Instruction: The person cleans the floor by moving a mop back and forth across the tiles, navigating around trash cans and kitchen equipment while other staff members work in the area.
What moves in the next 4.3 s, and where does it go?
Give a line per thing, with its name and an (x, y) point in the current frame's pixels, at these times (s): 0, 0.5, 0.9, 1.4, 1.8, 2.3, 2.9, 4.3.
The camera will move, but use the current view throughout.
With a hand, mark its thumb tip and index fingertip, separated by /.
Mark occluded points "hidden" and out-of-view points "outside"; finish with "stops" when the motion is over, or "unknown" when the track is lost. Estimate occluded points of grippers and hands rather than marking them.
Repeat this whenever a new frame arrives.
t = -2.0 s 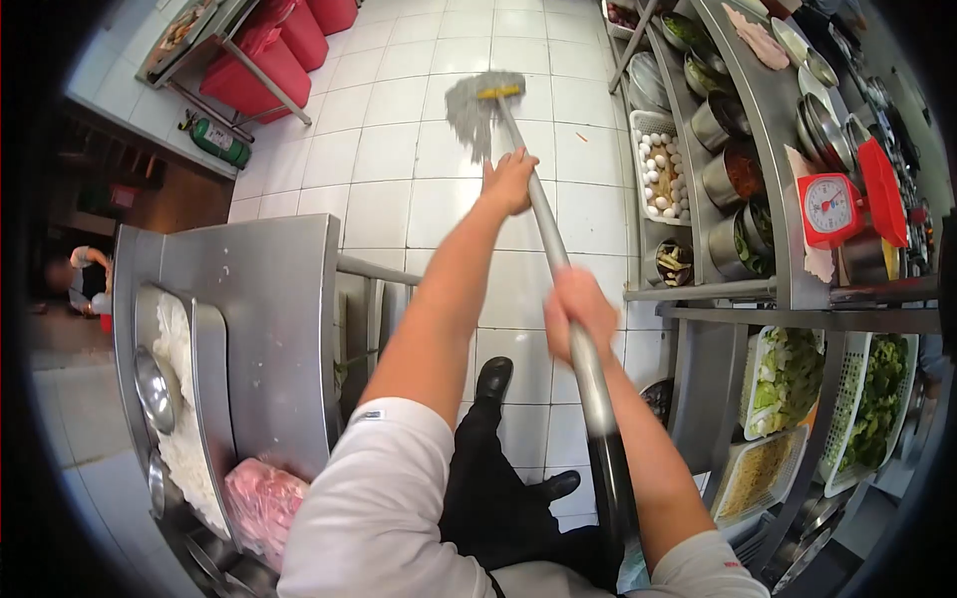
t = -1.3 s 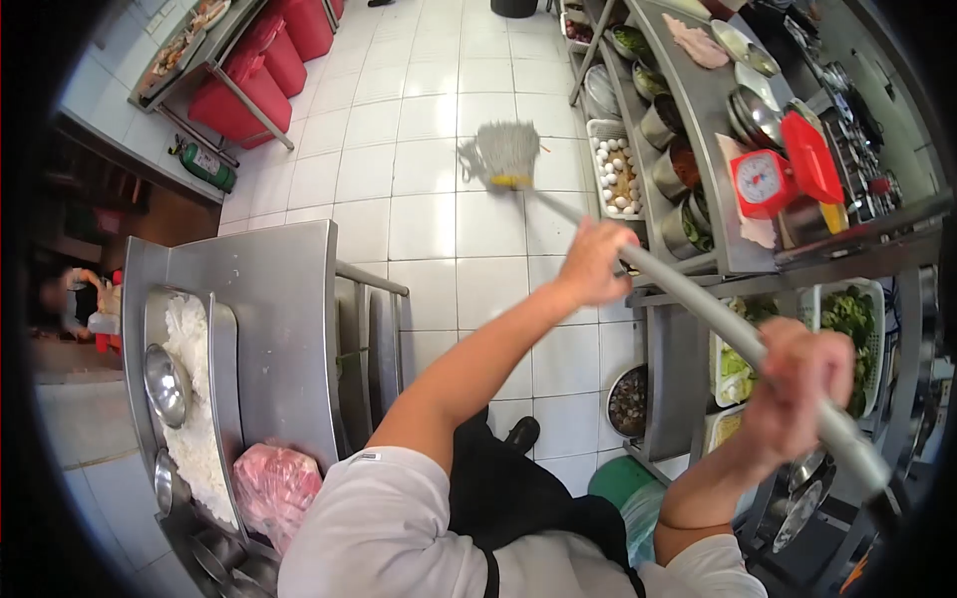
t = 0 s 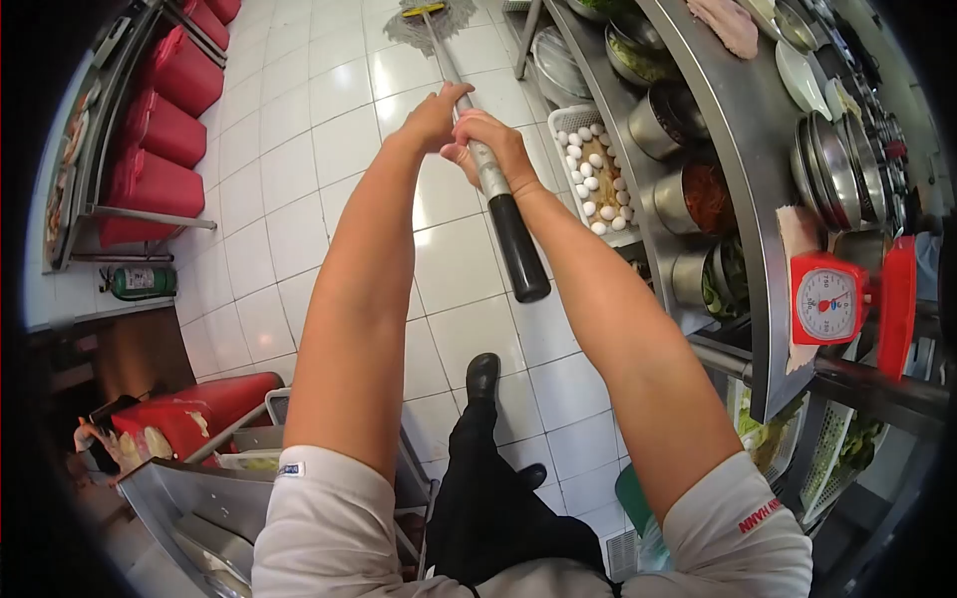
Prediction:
string mop with gray handle and yellow clamp: (462, 102) (623, 259) outside (707, 572) (712, 556) outside (625, 593) outside
left hand: (459, 137)/(469, 88) (549, 237)/(586, 190) (696, 575)/(715, 571) (693, 488)/(690, 489) (693, 481)/(689, 480) outside (604, 526)/(600, 526) (575, 593)/(571, 594)
right hand: (447, 151)/(466, 142) (675, 422)/(686, 429) unknown

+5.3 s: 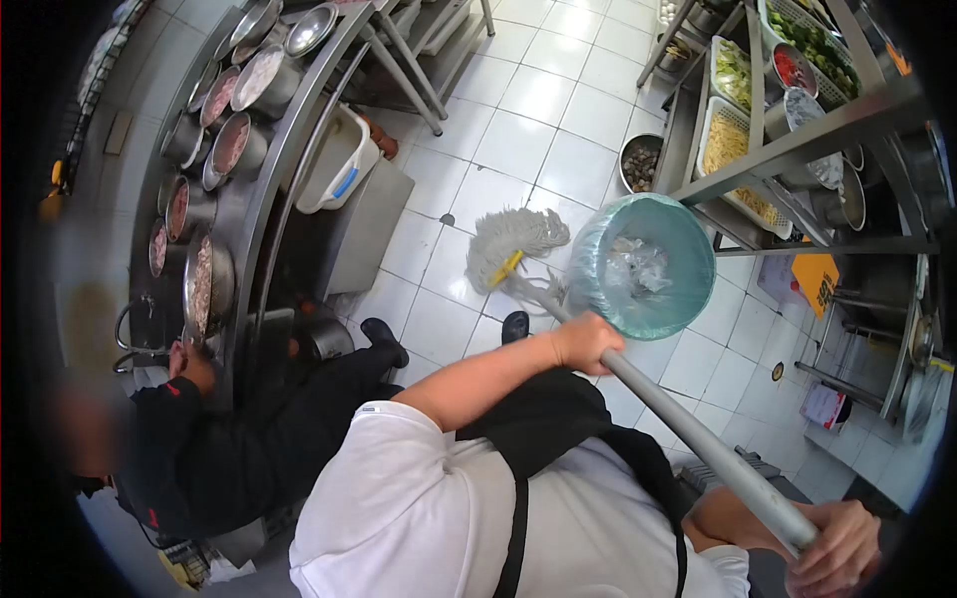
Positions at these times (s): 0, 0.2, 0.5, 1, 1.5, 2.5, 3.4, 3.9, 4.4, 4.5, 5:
string mop with gray handle and yellow clamp: (621, 366) (550, 297) (545, 300) (729, 454) (600, 444) (647, 474) (500, 501) (505, 503) (424, 523) (400, 521) (342, 544)
left hand: (612, 364)/(604, 355) (546, 293)/(544, 286) (527, 268)/(515, 264) (710, 415)/(703, 409) (562, 387)/(561, 384) (616, 401)/(605, 412) (495, 456)/(493, 469) (521, 429)/(515, 440) (446, 471)/(442, 476) (421, 475)/(419, 478) (358, 505)/(357, 512)

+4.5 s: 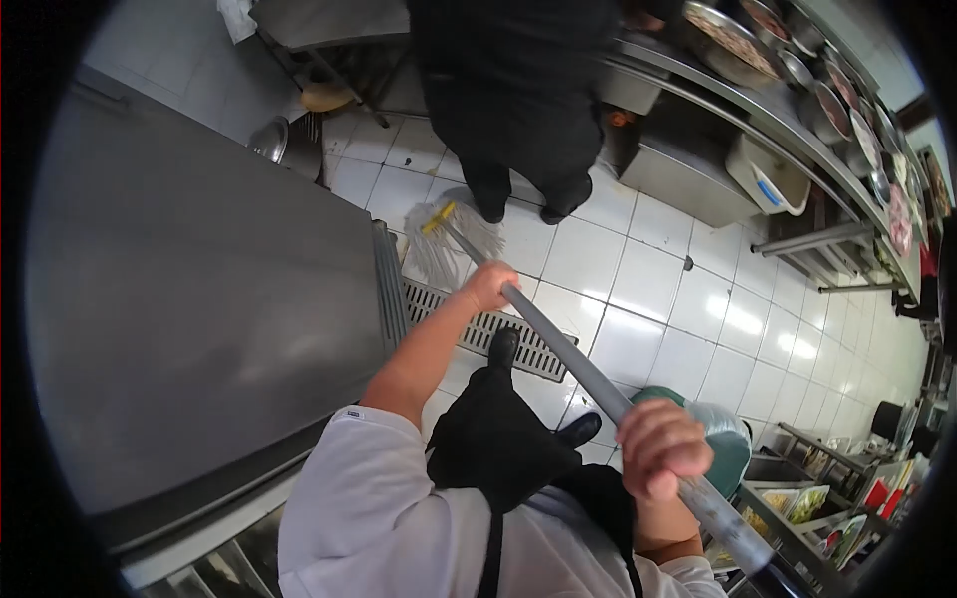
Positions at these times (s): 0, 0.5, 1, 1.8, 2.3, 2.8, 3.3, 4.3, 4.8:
string mop with gray handle and yellow clamp: (516, 299) (387, 173) (359, 177) (614, 441) (714, 467) (644, 587) (540, 567) outside outside
left hand: (513, 291)/(509, 288) (422, 188)/(409, 186) (375, 186)/(368, 175) (616, 382)/(593, 384) (700, 404)/(705, 396) (644, 545)/(646, 536) (541, 494)/(535, 492) outside outside
right hand: (653, 472)/(657, 459) (409, 174)/(429, 183) (372, 199)/(381, 197) unknown

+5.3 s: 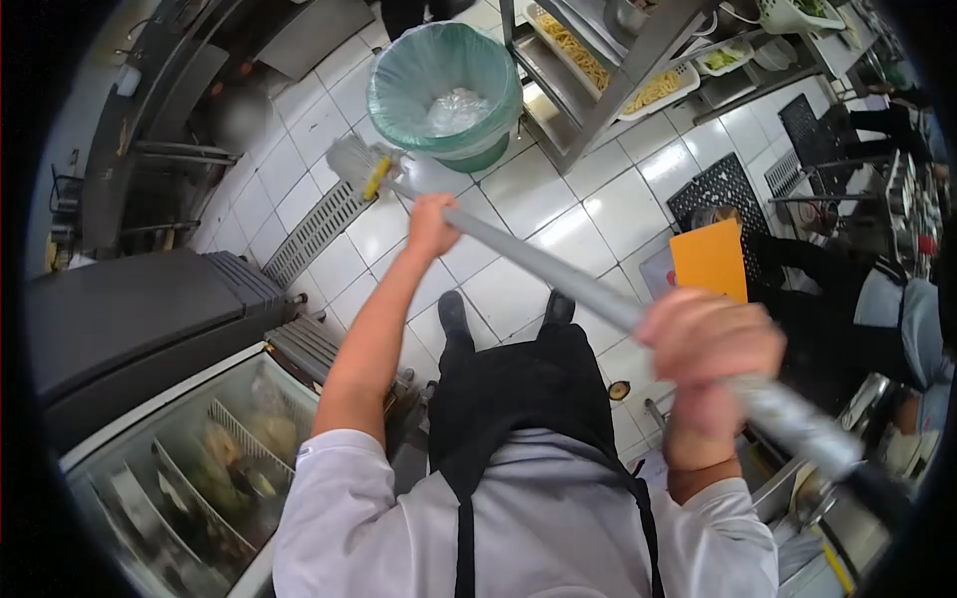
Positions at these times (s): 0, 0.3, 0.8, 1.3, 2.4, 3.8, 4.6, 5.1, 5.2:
string mop with gray handle and yellow clamp: (470, 224) (626, 265) (545, 346) (463, 362) (789, 308) (561, 516) (449, 545) (480, 561) (505, 555)
left hand: (464, 219)/(452, 211) (611, 269)/(611, 254) (561, 327)/(552, 322) (436, 336)/(425, 333) (712, 307)/(713, 286) (539, 454)/(550, 449) (438, 462)/(449, 457) (459, 481)/(470, 479) (488, 486)/(494, 486)

